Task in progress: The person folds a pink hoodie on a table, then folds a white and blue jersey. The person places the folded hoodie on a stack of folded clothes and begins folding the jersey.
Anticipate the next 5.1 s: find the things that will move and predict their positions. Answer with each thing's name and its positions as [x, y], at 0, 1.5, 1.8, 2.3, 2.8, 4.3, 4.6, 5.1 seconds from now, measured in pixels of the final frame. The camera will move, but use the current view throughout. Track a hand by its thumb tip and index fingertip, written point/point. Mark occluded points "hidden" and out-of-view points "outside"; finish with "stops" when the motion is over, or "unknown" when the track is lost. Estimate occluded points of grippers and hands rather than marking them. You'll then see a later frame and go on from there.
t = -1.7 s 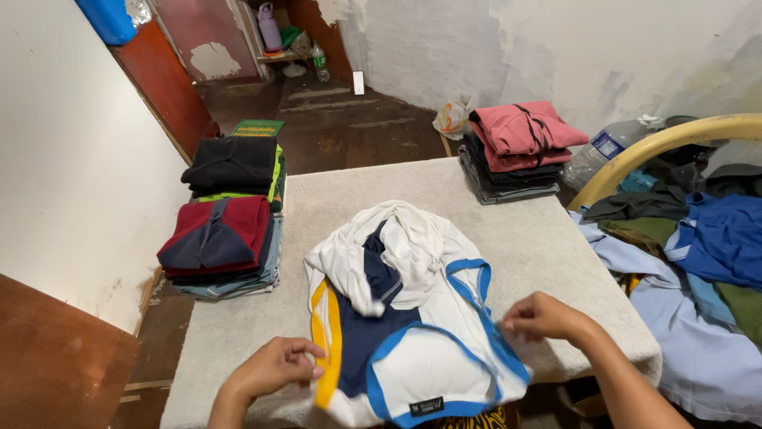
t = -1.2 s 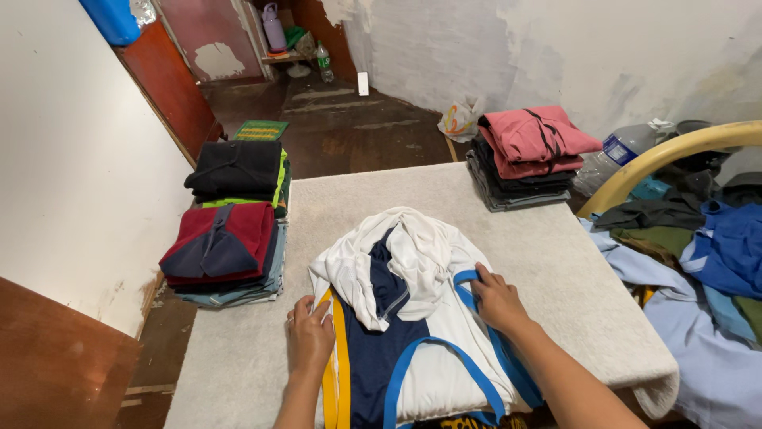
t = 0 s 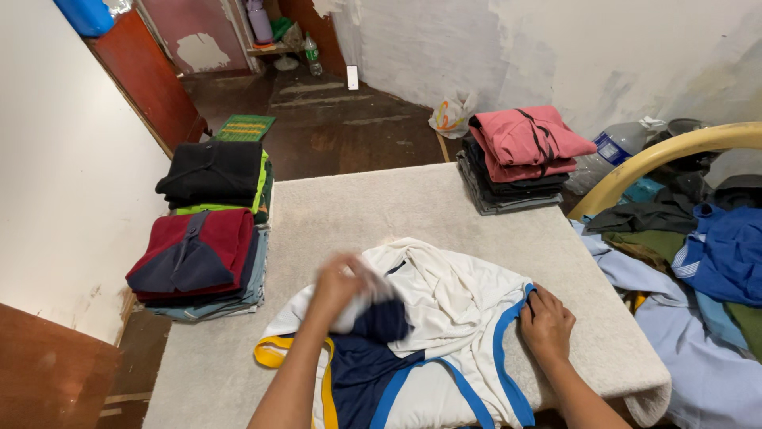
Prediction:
white and navy sleeveless jersey: [411, 331] [386, 354] [384, 353] [386, 341] [388, 343] [394, 270] [405, 332] [404, 341]
left hand: [362, 278]/[359, 262] [218, 371]/[229, 361] [234, 368]/[227, 371] [221, 384]/[224, 365] [216, 375]/[214, 370] [132, 326]/[150, 302] [242, 393]/[240, 380] [242, 421]/[231, 423]
right hand: [525, 306]/[530, 291] [507, 309]/[509, 298] [439, 334]/[438, 322] [530, 308]/[528, 292] [523, 316]/[522, 306] [653, 240]/[633, 217] [583, 329]/[573, 313] [573, 355]/[579, 359]

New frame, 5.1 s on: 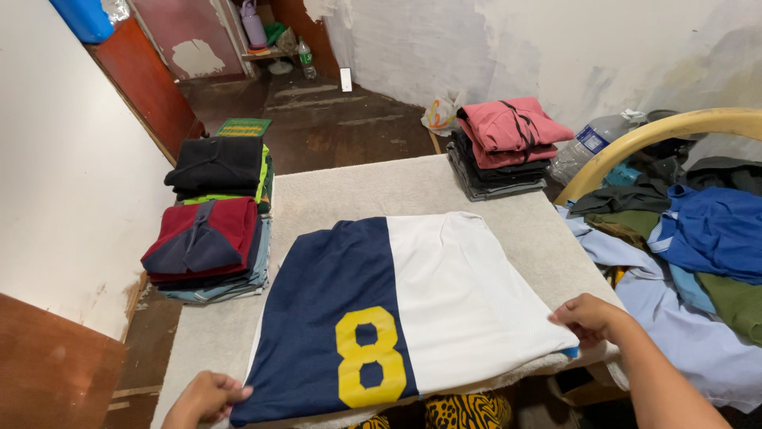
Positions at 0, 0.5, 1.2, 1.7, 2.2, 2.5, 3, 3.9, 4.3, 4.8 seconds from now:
white and navy sleeveless jersey: [399, 312] [398, 316] [398, 322] [398, 319] [413, 316] [427, 304] [402, 199] [412, 317] [402, 309] [400, 300]
left hand: [252, 389]/[241, 392] [253, 315]/[255, 313] [253, 356]/[244, 355] [251, 355]/[240, 353] [271, 332]/[271, 344] [187, 276]/[213, 281] [119, 151]/[112, 144] [260, 376]/[250, 375] [271, 304]/[249, 305] [249, 310]/[241, 307]
right hand: [551, 319]/[557, 322] [541, 264]/[532, 270] [528, 315]/[526, 317] [538, 296]/[528, 302] [570, 237]/[551, 241] [657, 207]/[626, 204] [673, 122]/[657, 121] [572, 316]/[578, 319] [510, 262]/[522, 253] [531, 238]/[522, 243]

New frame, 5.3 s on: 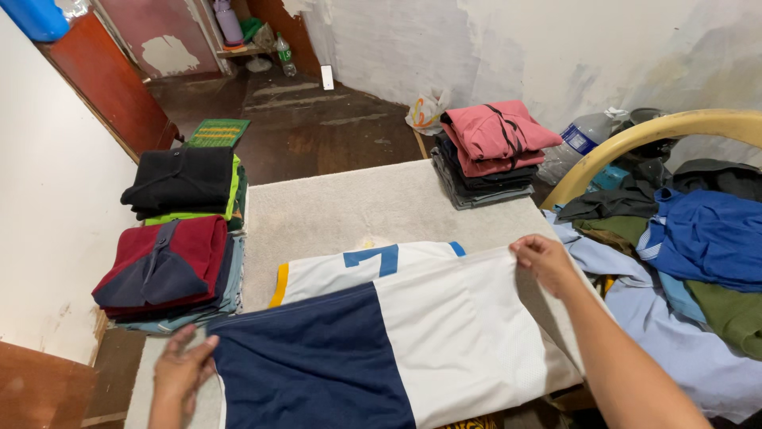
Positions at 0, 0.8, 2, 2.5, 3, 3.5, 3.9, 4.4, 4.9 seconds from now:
white and navy sleeveless jersey: [386, 334] [381, 337] [376, 335] [378, 340] [381, 346] [378, 359] [340, 331] [270, 337] [362, 364]
left hand: [216, 342]/[199, 333] [228, 355]/[227, 338] [212, 366]/[202, 354] [209, 368]/[201, 355] [305, 318]/[265, 296] [467, 408]/[458, 376] [328, 304]/[335, 293] [171, 316]/[190, 294] [217, 302]/[242, 303]
right hand: [511, 243]/[511, 245] [496, 273]/[497, 258] [485, 258]/[494, 278] [496, 265]/[492, 254] [482, 251]/[475, 232] [435, 239]/[426, 223] [405, 357]/[399, 319] [463, 297]/[454, 286] [552, 292]/[542, 280]

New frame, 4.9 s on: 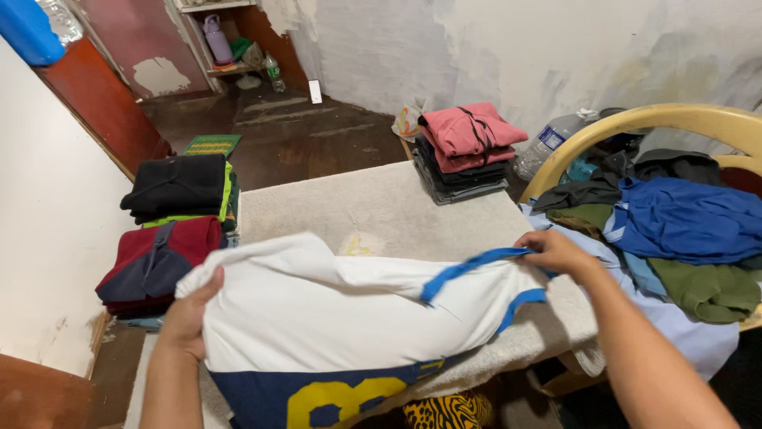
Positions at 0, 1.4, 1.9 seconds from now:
white and navy sleeveless jersey: [351, 328] [351, 305] [333, 159]
left hand: [221, 272]/[243, 275] [216, 265]/[229, 269] [145, 122]/[156, 118]
right hand: [521, 262]/[513, 253] [524, 210]/[519, 214] [558, 88]/[539, 88]

